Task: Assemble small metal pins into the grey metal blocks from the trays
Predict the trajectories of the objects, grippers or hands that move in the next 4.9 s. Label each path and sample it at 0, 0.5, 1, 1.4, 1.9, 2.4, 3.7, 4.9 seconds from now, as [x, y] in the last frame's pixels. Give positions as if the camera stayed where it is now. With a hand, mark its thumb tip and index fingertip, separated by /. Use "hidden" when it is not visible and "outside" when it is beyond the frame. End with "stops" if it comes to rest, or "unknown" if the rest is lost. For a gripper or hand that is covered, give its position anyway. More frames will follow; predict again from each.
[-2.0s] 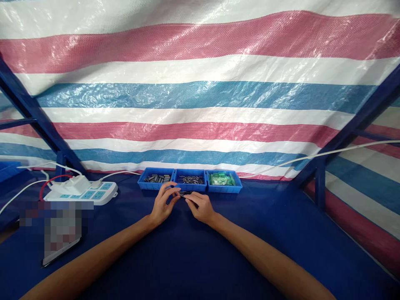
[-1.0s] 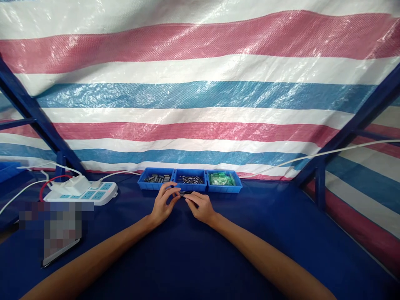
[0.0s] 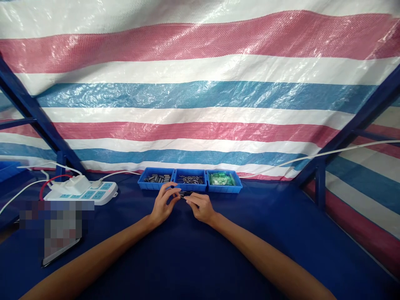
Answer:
small metal pin: hidden hidden hidden [200, 181] [193, 193] [184, 193] [187, 195] [185, 196]
right hand: [188, 201]/[182, 199] [188, 200]/[182, 199] [189, 196]/[184, 194] [201, 180]/[198, 181] [196, 198]/[195, 194] [184, 203]/[180, 195] [189, 194]/[186, 194] [184, 200]/[182, 197]

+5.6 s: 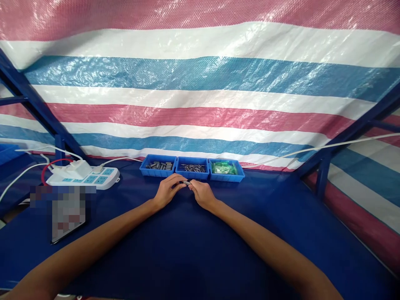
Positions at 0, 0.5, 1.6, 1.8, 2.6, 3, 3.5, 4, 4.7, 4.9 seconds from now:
grey metal block: [187, 182] [184, 180] [185, 182] [179, 174] [181, 179] [188, 181] [186, 181] [183, 175] [186, 182] [187, 180]
left hand: [185, 185]/[187, 180] [184, 182]/[186, 178] [185, 185]/[187, 181] [179, 175]/[182, 171] [180, 179]/[184, 178] [185, 182]/[188, 179] [184, 182]/[186, 178] [181, 179]/[186, 174] [182, 181]/[186, 178] [181, 180]/[187, 177]
right hand: [190, 184]/[190, 190] [191, 185]/[190, 191] [189, 185]/[186, 186] [188, 186]/[187, 188] [188, 187]/[187, 184] [191, 183]/[189, 181] stops

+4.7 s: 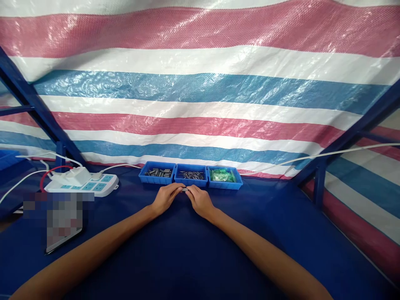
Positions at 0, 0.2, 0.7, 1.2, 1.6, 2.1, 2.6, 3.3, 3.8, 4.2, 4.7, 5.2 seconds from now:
grey metal block: [184, 189] [185, 187] [183, 187] [179, 189] [168, 169] hidden hidden hidden hidden hidden hidden hidden
grey metal block: hidden hidden hidden hidden hidden [167, 173] [182, 186] [185, 190] [183, 187] [184, 189] [186, 185] [183, 191]
left hand: [180, 189]/[184, 186] [179, 187]/[185, 184] [182, 191]/[186, 186] [179, 190]/[181, 188] [168, 168]/[170, 165] [169, 170]/[171, 166] [181, 187]/[184, 186] [183, 192]/[187, 190] [180, 188]/[183, 188] [182, 192]/[184, 189] [179, 189]/[185, 183] [181, 191]/[184, 186]

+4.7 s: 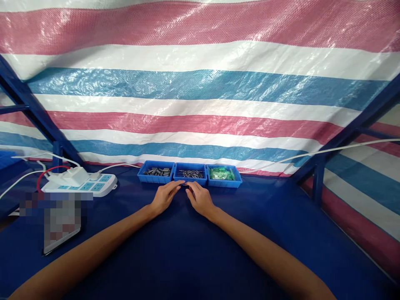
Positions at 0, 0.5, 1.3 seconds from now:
right hand: [188, 190]/[185, 184] [185, 195]/[182, 196] [185, 192]/[186, 198]

